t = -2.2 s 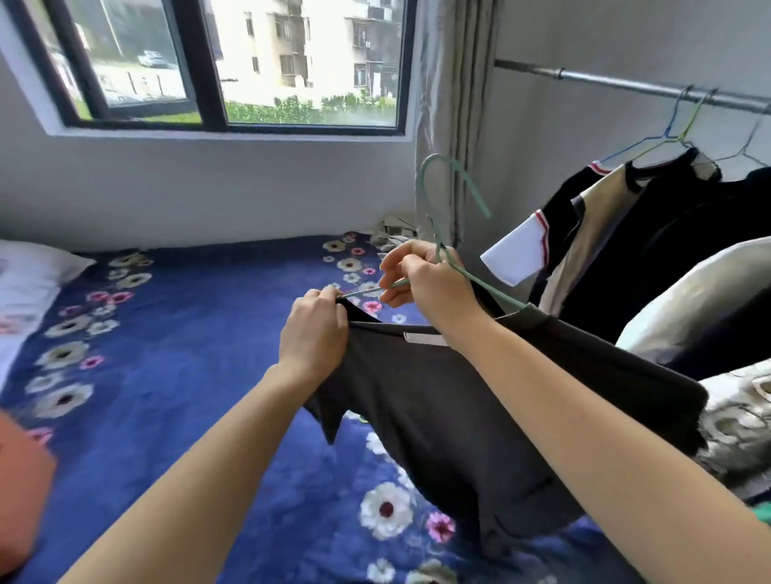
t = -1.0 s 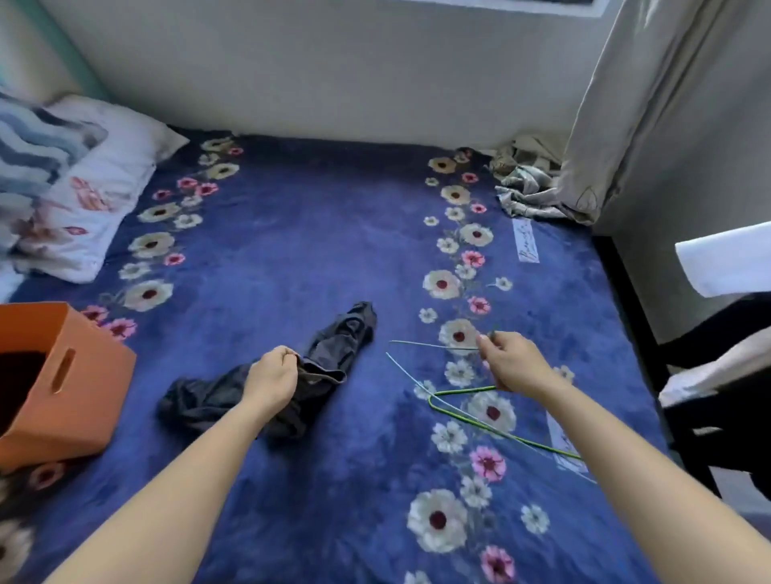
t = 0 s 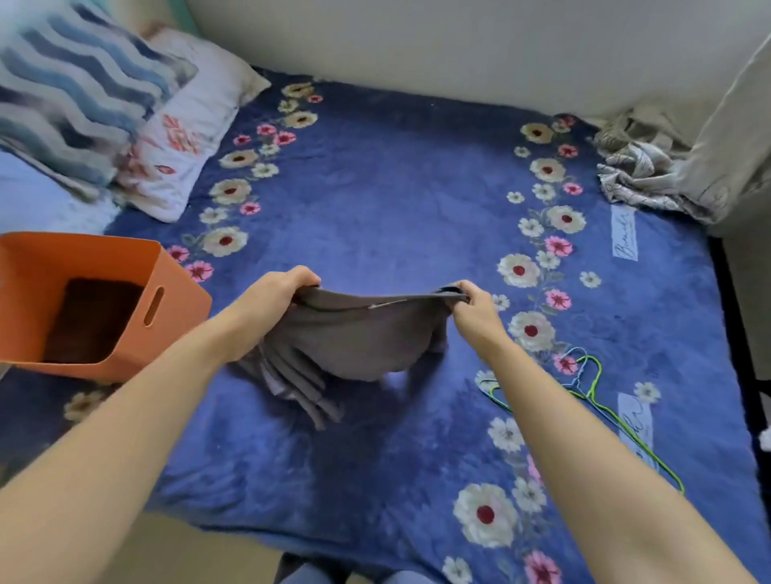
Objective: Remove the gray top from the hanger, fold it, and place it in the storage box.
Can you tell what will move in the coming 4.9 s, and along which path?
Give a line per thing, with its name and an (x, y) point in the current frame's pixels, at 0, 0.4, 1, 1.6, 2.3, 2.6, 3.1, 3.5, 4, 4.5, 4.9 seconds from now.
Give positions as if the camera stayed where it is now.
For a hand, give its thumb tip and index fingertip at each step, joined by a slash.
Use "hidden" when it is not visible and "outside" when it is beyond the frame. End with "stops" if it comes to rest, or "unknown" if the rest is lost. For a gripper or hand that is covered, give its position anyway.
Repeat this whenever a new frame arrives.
gray T-shirt: (355, 340) (277, 300) (319, 257) (386, 123) (350, 290) (351, 328) (349, 333) (349, 349) (347, 352) (358, 355) (358, 355)
left hand: (328, 283)/(331, 313) (173, 234)/(150, 236) (163, 146)/(170, 140) (242, 59)/(275, 68) (213, 352)/(233, 321) (226, 416)/(237, 387) (279, 411)/(282, 400) (263, 462)/(267, 463) (392, 483)/(418, 452) (390, 509)/(428, 498) (423, 522)/(440, 494)
right hand: (452, 308)/(437, 299) (407, 305)/(451, 284) (539, 252)/(547, 234) (572, 93)/(564, 72) (469, 386)/(474, 362) (433, 459)/(446, 442) (370, 437)/(370, 431) (402, 478)/(397, 470) (498, 427)/(501, 436) (511, 479)/(518, 490) (507, 472)/(512, 476)

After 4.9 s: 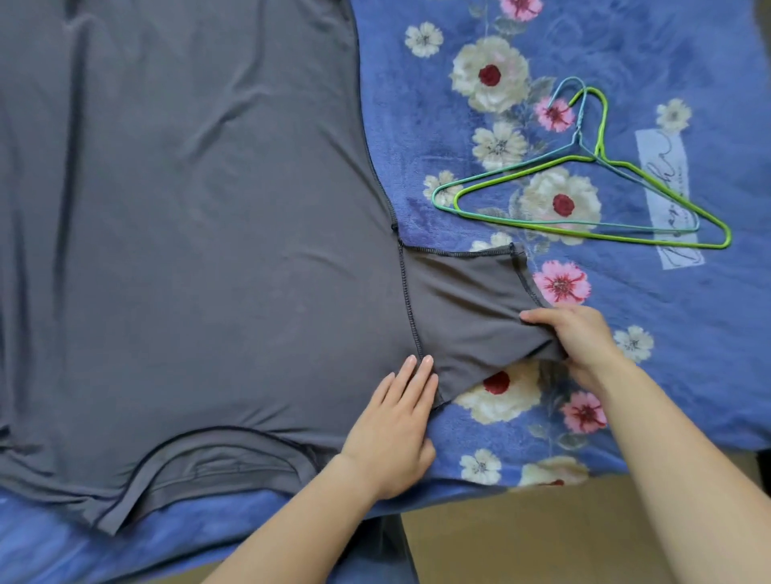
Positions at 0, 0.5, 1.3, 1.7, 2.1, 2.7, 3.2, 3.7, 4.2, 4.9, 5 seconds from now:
gray T-shirt: (193, 229) (173, 234) (171, 230) (150, 225) (147, 223) (99, 215) (18, 220) outside (95, 221) (68, 222) (85, 226)
left hand: (420, 439)/(428, 383) (412, 485)/(423, 429) (269, 387)/(263, 365) (40, 466)/outside (62, 492)/(41, 519) outside outside outside (12, 451)/outside outside outside
right hand: (518, 312)/(528, 315) (363, 317)/(359, 282) (292, 293)/(295, 271) (340, 399)/(360, 414) (356, 443)/(387, 451) (87, 385)/(103, 337) (114, 543)/(100, 501) (14, 424)/(14, 426) (49, 287)/(81, 321) (66, 327)/(77, 342) outside/(18, 352)

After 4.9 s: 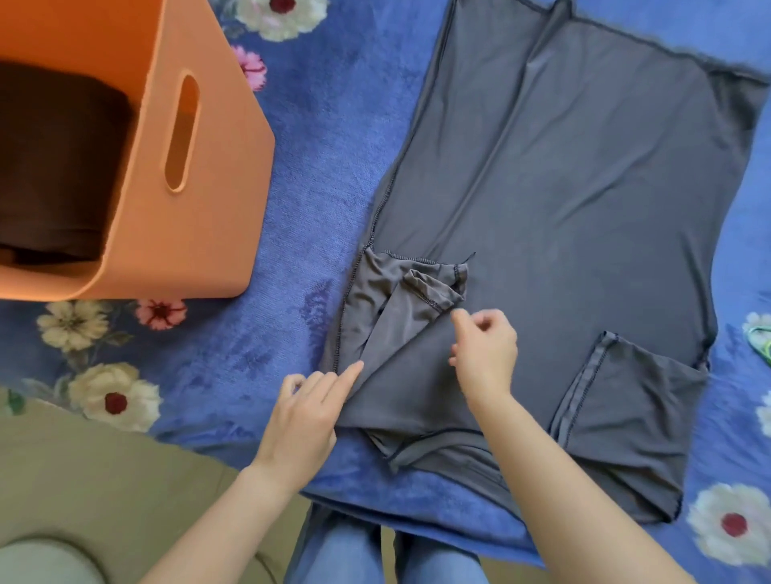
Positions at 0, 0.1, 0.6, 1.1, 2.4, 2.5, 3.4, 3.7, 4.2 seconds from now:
gray T-shirt: (554, 253) (551, 257) (552, 263) (551, 267) (571, 260) (571, 260) (565, 194) (557, 202) (551, 225)
left hand: (311, 406)/(347, 358) (317, 419)/(338, 362) (302, 407)/(322, 396) (385, 283)/(362, 282) (478, 374)/(458, 376) (488, 300)/(479, 303) outside outside (459, 36)/outside
right hand: (457, 311)/(465, 328) (396, 297)/(422, 314) (459, 394)/(458, 395) (448, 334)/(453, 336) (602, 398)/(588, 395) (615, 333)/(601, 328) outside (764, 71)/outside (731, 128)/(770, 113)

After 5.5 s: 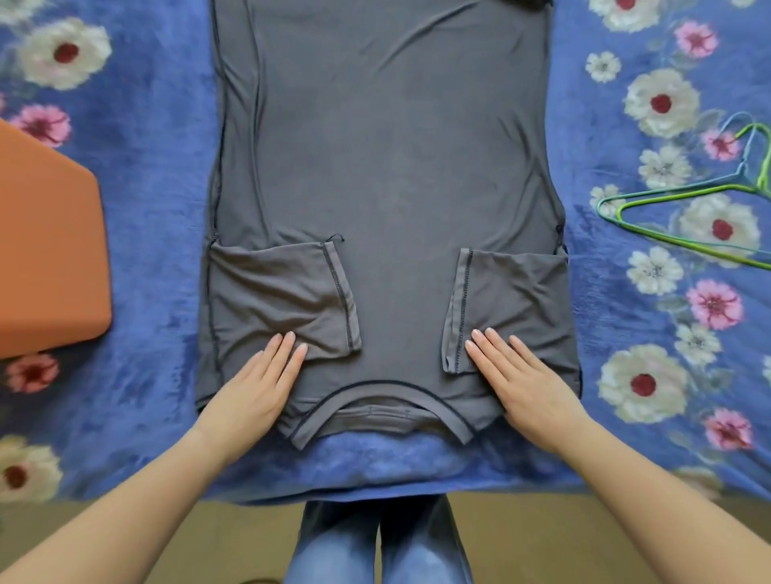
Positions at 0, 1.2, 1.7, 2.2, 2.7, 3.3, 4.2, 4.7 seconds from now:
gray T-shirt: (385, 187) (380, 196) (386, 208) (379, 204) (385, 195) (390, 224) (374, 234) (302, 212)
left hand: (262, 383)/(289, 348) (240, 102)/(274, 94) (288, 105)/(266, 62) (314, 233)/(306, 202) (220, 289)/(224, 299) (192, 324)/(187, 312) (526, 345)/(522, 299) (304, 270)/(334, 247)
right hand: (512, 391)/(474, 343) (525, 100)/(517, 113) (528, 103)/(546, 92) (518, 235)/(523, 205) (540, 279)/(553, 302) (559, 340)/(587, 321) (533, 191)/(538, 200) (370, 72)/(383, 50)

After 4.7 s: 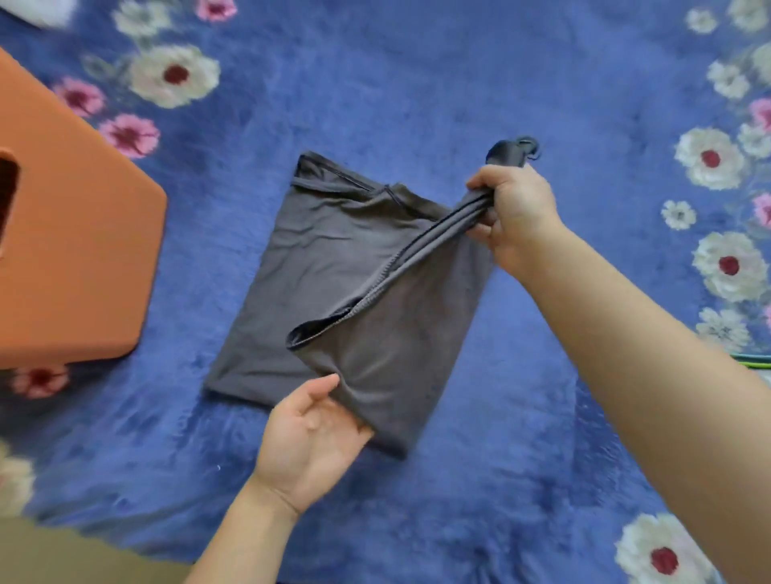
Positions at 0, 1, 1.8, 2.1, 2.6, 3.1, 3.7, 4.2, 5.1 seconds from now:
gray T-shirt: (367, 307) (336, 298) (340, 293) (338, 303) (335, 308) (369, 273) (363, 283) (333, 297) outside
left hand: (357, 375)/(389, 348) (307, 318)/(301, 272) (249, 328)/(238, 284) (233, 356)/(260, 327) (210, 408)/(264, 356) (290, 202)/(293, 225) (310, 267)/(303, 233) (261, 294)/(267, 279) outside
right hand: (468, 187)/(489, 175) (341, 284)/(354, 246) (384, 398)/(414, 380) (405, 396)/(389, 373) (426, 393)/(435, 404) (454, 268)/(448, 285) (413, 278)/(430, 247) (423, 296)/(414, 278) outside

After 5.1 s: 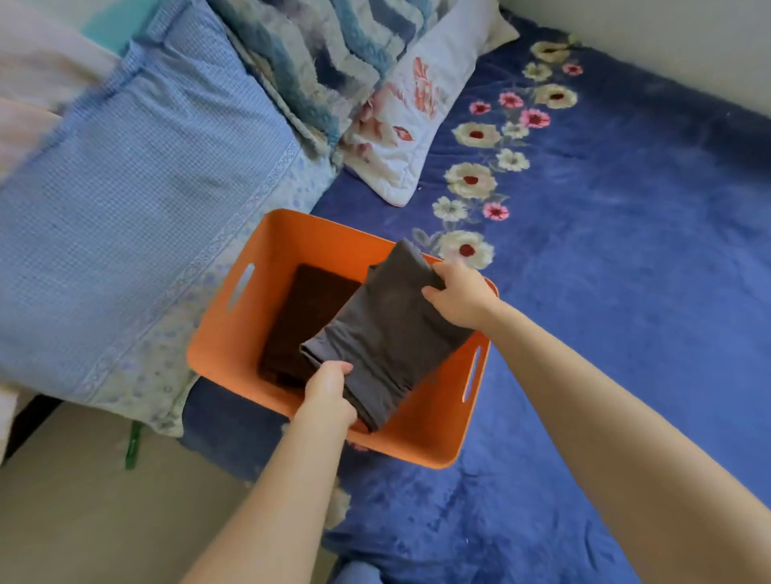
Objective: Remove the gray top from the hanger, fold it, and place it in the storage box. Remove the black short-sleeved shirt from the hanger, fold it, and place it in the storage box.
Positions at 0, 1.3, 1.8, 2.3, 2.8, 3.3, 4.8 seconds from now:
gray T-shirt: (388, 331) (384, 347) (403, 376) (403, 376) hidden hidden hidden
left hand: (355, 371)/(355, 370) (400, 386)/(390, 368) (593, 514)/(577, 461) outside unknown
right hand: (424, 286)/(424, 289) (422, 337)/(405, 297) outside/(727, 519) outside unknown

